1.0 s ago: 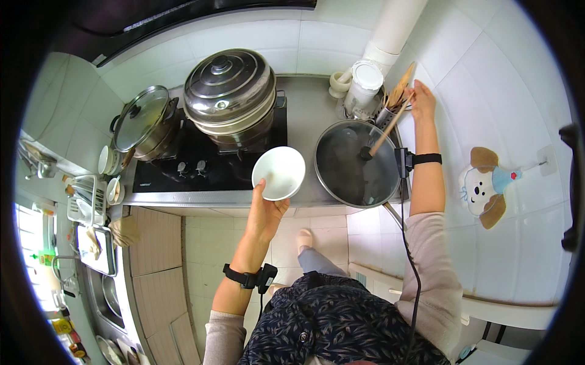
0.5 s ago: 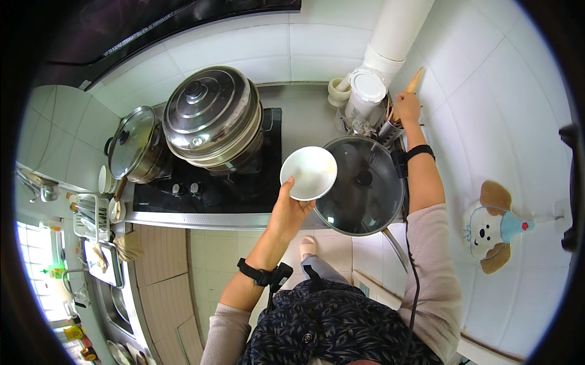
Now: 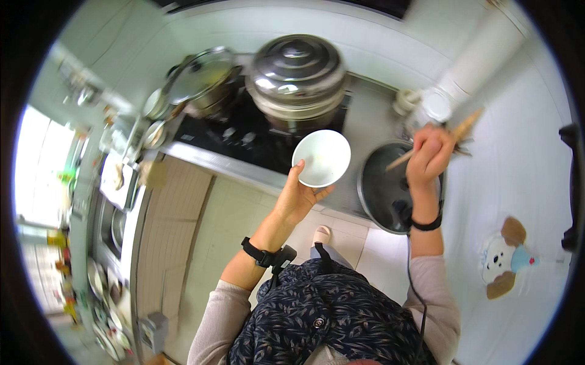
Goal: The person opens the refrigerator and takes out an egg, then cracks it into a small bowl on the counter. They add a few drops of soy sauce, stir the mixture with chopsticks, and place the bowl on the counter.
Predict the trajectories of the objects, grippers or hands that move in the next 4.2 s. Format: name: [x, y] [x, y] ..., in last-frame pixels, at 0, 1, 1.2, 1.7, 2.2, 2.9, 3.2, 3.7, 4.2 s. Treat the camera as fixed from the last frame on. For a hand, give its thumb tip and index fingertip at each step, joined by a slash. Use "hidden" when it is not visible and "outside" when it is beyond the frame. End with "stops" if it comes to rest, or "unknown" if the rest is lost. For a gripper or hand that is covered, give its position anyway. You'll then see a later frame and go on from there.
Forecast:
small white bowl with green motif: [321, 158] [133, 343] [127, 341] [112, 337] [106, 328] [103, 323] stops
pair of wooden chopsticks: [422, 149] [154, 332] [153, 333] [133, 322] [98, 322] [105, 312] [107, 310] stops
left hand: [301, 159]/[315, 156] [138, 347]/[138, 339] [134, 346]/[134, 337] [117, 342]/[120, 336] [109, 328]/[110, 329] [111, 322]/[107, 324] stops
right hand: [437, 131]/[429, 135] [139, 306]/[148, 318] [141, 332]/[148, 337] [115, 316]/[119, 316] [95, 317]/[96, 316] [102, 312]/[105, 312] stops

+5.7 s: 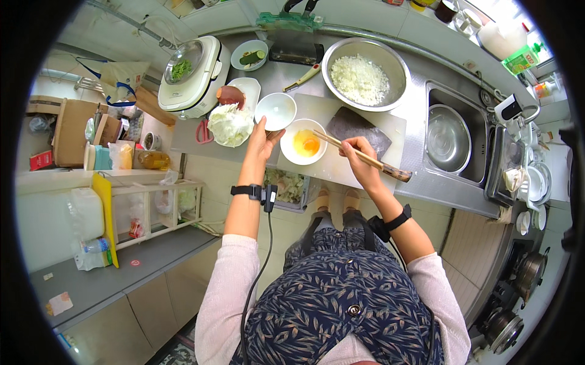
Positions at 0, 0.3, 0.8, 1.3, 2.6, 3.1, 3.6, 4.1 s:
small white bowl with green motif: [275, 111] [288, 102] stops
pair of wooden chopsticks: [348, 150] [350, 160] [336, 153] [337, 142] [378, 153] [411, 151] [431, 196] [440, 281]
white bowl with egg yolks: [303, 141] [303, 141] [303, 141] [305, 141] [322, 149] [352, 147] [392, 166] [424, 244]
left hand: [263, 117]/[268, 116] [279, 106]/[281, 106] [285, 146]/[279, 143] [298, 149]/[302, 146] [304, 149]/[305, 147] [332, 144]/[328, 141] [376, 156]/[370, 149] [418, 229]/[416, 215]
right hand: [344, 143]/[344, 145] [348, 152]/[343, 154] [333, 145]/[333, 147] [336, 139]/[335, 142] [374, 142]/[368, 146] [402, 144]/[396, 148] [437, 186]/[428, 186] [445, 278]/[437, 273]

